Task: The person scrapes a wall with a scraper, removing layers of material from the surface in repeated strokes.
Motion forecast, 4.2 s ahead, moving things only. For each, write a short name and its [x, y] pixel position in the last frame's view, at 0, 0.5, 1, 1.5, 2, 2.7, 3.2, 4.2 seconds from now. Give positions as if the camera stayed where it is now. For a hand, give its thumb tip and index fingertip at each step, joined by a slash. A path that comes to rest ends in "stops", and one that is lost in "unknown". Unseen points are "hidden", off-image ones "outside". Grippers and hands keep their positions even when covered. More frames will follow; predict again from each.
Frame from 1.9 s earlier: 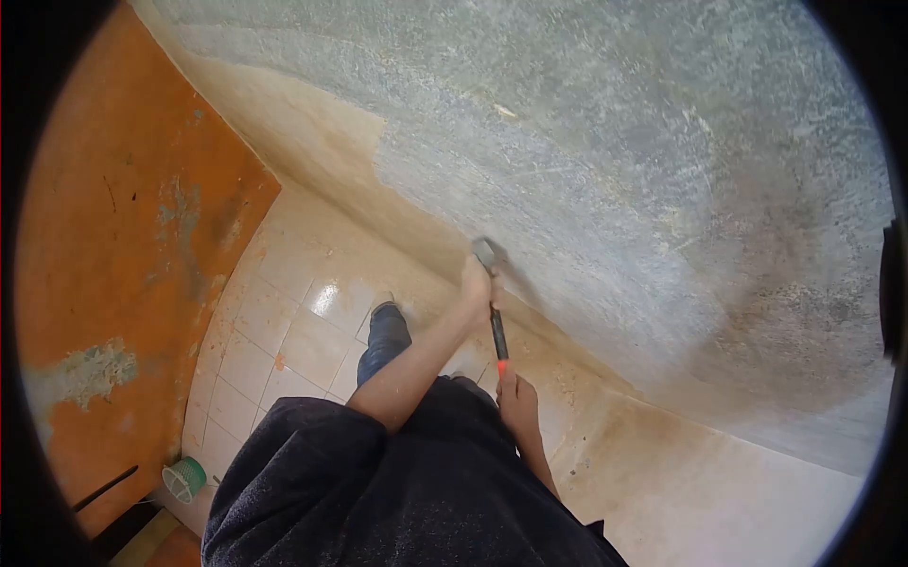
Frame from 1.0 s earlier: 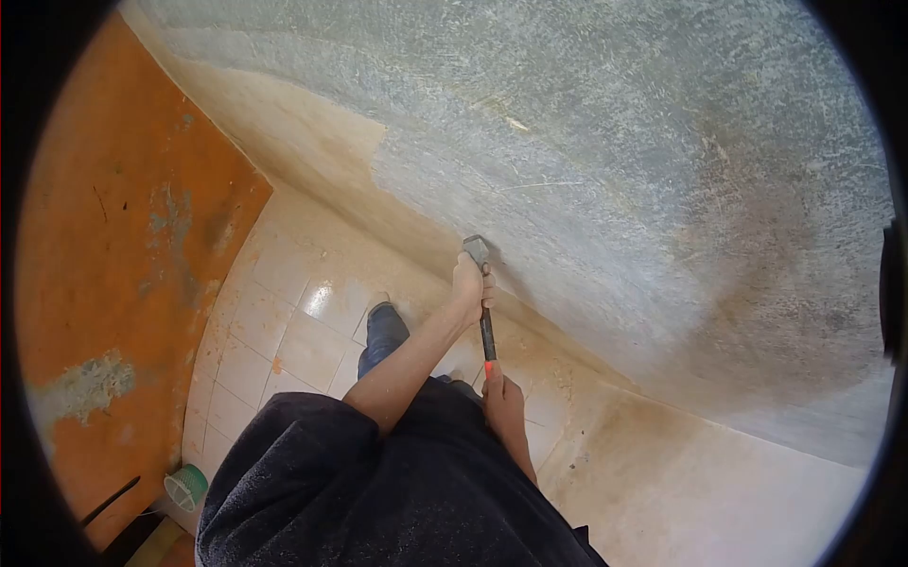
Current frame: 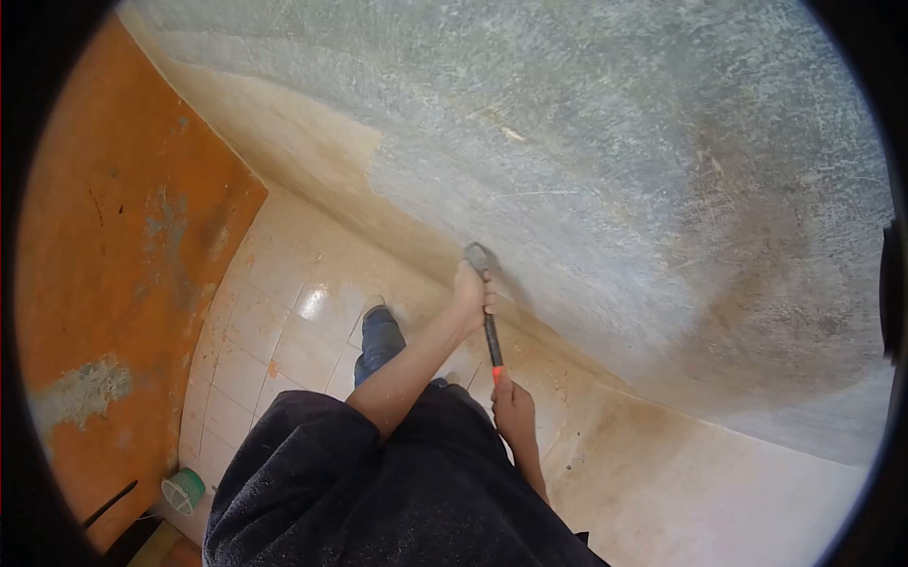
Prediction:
left hand: [472, 262]/[484, 274] [460, 256]/[473, 271] [468, 258]/[481, 278] [468, 257]/[482, 277] [461, 255]/[474, 269] [462, 257]/[472, 268] [463, 259]/[474, 272] [454, 251]/[467, 266]

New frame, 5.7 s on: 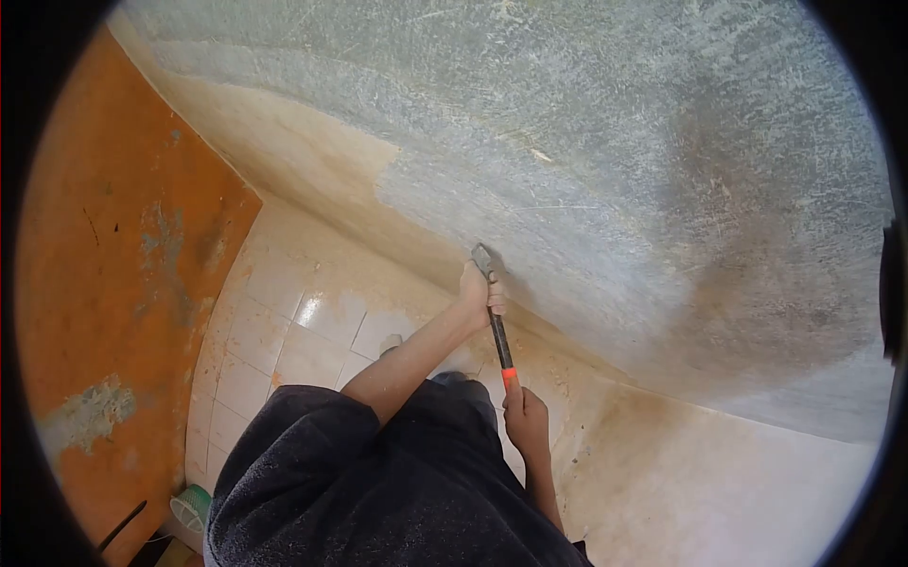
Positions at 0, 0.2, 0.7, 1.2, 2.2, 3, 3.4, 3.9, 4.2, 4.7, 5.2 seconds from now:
long scraper with orange and black handle: [497, 320] [476, 315] [489, 316] [486, 316] [485, 314] [464, 306] [477, 307] [465, 306] stops
left hand: [480, 263]/[490, 277] [461, 257]/[473, 271] [472, 259]/[481, 272] [467, 262]/[480, 275] [463, 253]/[476, 271] [445, 248]/[456, 263] [454, 249]/[464, 262] [447, 243]/[460, 262] stops
right hand: [515, 385]/[506, 407] [490, 376]/[483, 397] [507, 379]/[501, 403] [506, 376]/[497, 400] [503, 372]/[498, 392] [482, 368]/[479, 388] [501, 369]/[496, 389] [481, 368]/[480, 386] stops

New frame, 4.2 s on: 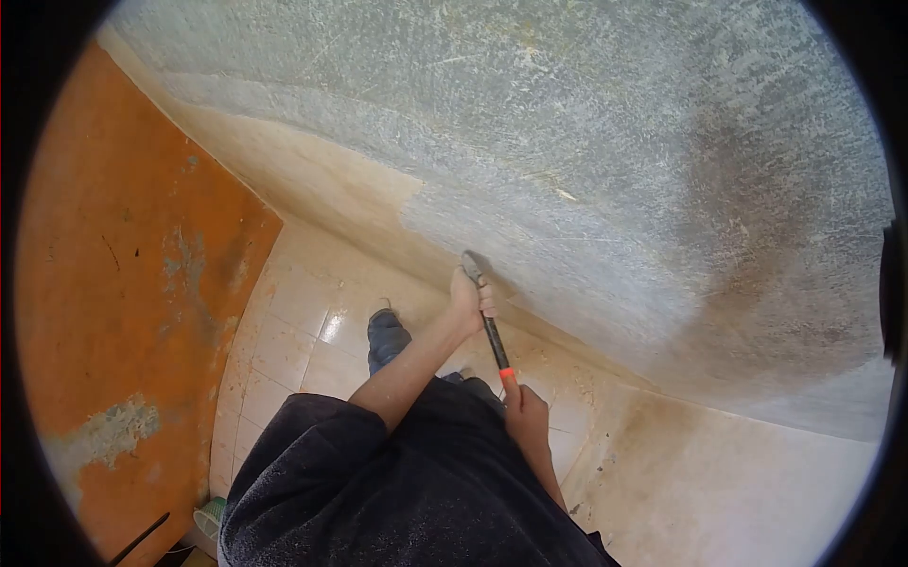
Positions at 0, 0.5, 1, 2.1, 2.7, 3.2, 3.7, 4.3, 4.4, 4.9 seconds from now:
long scraper with orange and black handle: [491, 325] [491, 325] [490, 324] [500, 332] [484, 327] [476, 325] [471, 332] [466, 325] [469, 325] [452, 307]
left hand: [467, 266]/[479, 282] [466, 269]/[480, 284] [468, 264]/[480, 281] [477, 275]/[500, 290] [474, 292]/[484, 298] [468, 287]/[477, 293] [467, 295]/[476, 308] [461, 290]/[470, 299] [461, 288]/[470, 300] [442, 270]/[454, 277]
right hand: [513, 384]/[510, 402] [513, 386]/[508, 406] [511, 385]/[511, 400] [515, 391]/[504, 407] [504, 371]/[495, 389] [495, 368]/[487, 386] [479, 379]/[469, 395] [476, 370]/[469, 387] [483, 369]/[475, 385] [474, 356]/[471, 384]

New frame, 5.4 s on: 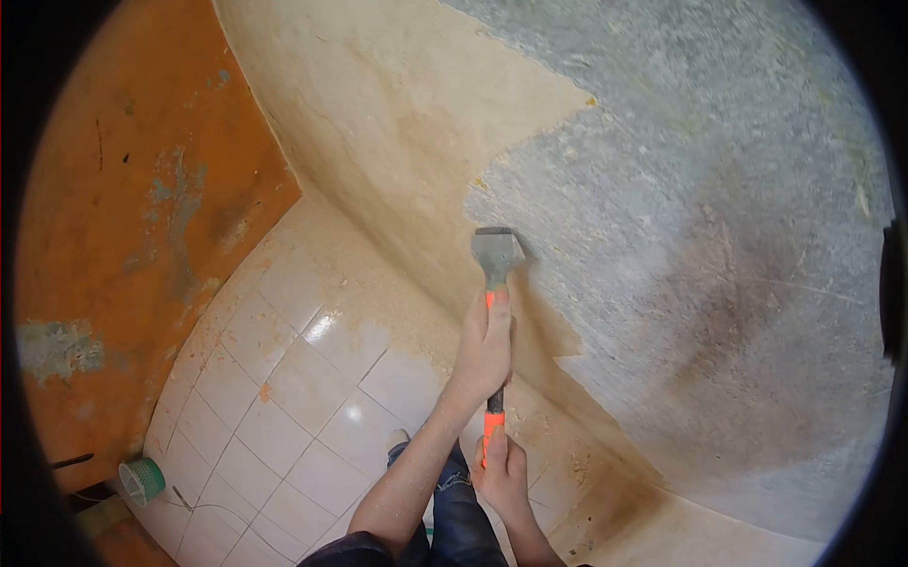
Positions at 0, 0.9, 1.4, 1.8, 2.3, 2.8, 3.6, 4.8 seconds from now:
long scraper with orange and black handle: [495, 352] [513, 369] [498, 357] [502, 359] [497, 353] [488, 335] [485, 337] [593, 446]
left hand: [501, 290]/[509, 316] [513, 287]/[519, 317] [505, 289]/[511, 327] [506, 280]/[513, 315] [494, 273]/[503, 307] [491, 263]/[500, 302] [483, 256]/[497, 295] [605, 416]/[608, 419]
right hand: [500, 430]/[482, 464] [515, 445]/[494, 480] [502, 443]/[482, 476] [510, 435]/[486, 472] [507, 433]/[485, 471] [496, 429]/[471, 467] [499, 428]/[472, 467] [587, 503]/[571, 518]

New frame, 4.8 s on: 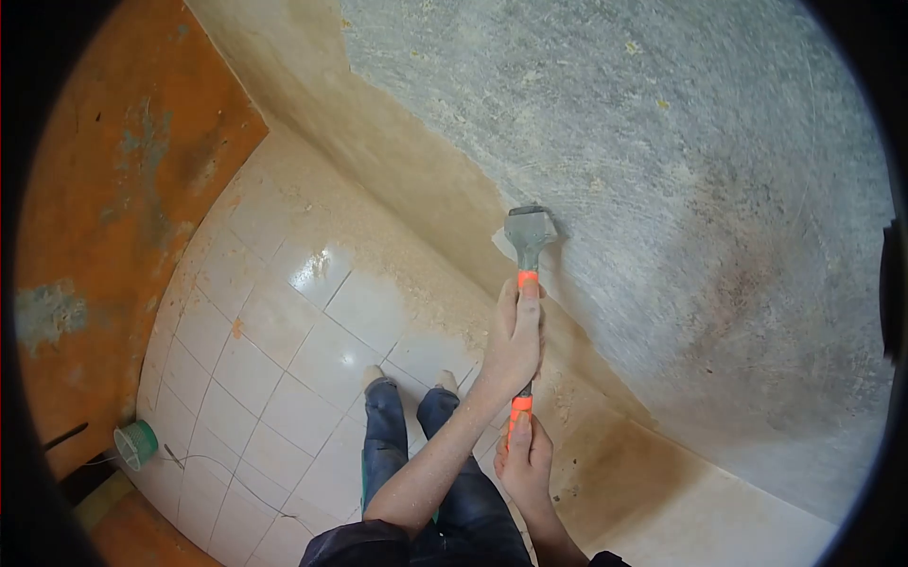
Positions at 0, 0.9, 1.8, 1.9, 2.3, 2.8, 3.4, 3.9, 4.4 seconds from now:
long scraper with orange and black handle: [525, 330] [518, 303] [519, 314] [516, 315] [510, 313] [513, 310] [511, 317] [500, 303] [484, 285]
left hand: [531, 281]/[545, 296] [520, 249]/[533, 274] [526, 256]/[537, 283] [523, 256]/[534, 283] [514, 248]/[525, 277] [513, 245]/[526, 274] [516, 250]/[529, 281] [507, 241]/[520, 272] [488, 228]/[499, 259]
right hand: [524, 416]/[507, 437] [537, 399]/[516, 422] [525, 404]/[505, 428] [520, 405]/[500, 429] [510, 408]/[490, 430] [517, 398]/[497, 425] [509, 403]/[484, 427] [502, 387]/[479, 414] [493, 386]/[466, 411]

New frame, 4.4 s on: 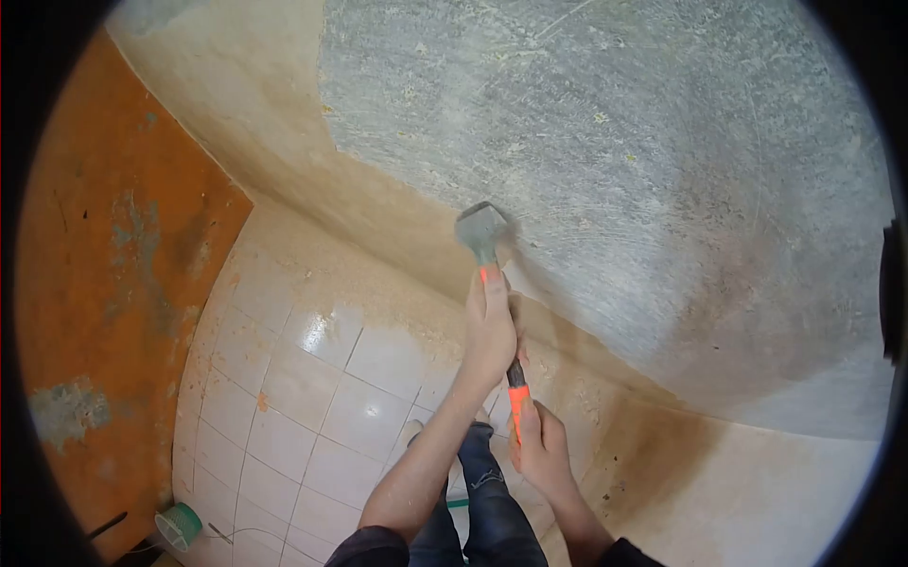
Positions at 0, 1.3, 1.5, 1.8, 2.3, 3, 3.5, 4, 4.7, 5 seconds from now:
long scraper with orange and black handle: [504, 326] [477, 293] [478, 305] [467, 323] [520, 359] [550, 364] [549, 364] [540, 355] stops
left hand: [498, 277]/[512, 301] [455, 234]/[479, 257] [459, 241]/[482, 269] [460, 257]/[476, 291] [521, 303]/[529, 331] [549, 322]/[556, 345] [550, 320]/[556, 342] [537, 310]/[547, 335] [538, 304]/[547, 330] [533, 302]/[551, 326]
right hand: [530, 409]/[511, 436] [514, 377]/[504, 402] [505, 386]/[496, 416] [475, 403]/[462, 427] [525, 436]/[497, 456] [561, 427]/[545, 457] [556, 428]/[544, 458] [557, 421]/[543, 452] [554, 427]/[544, 459] [560, 424]/[546, 457]

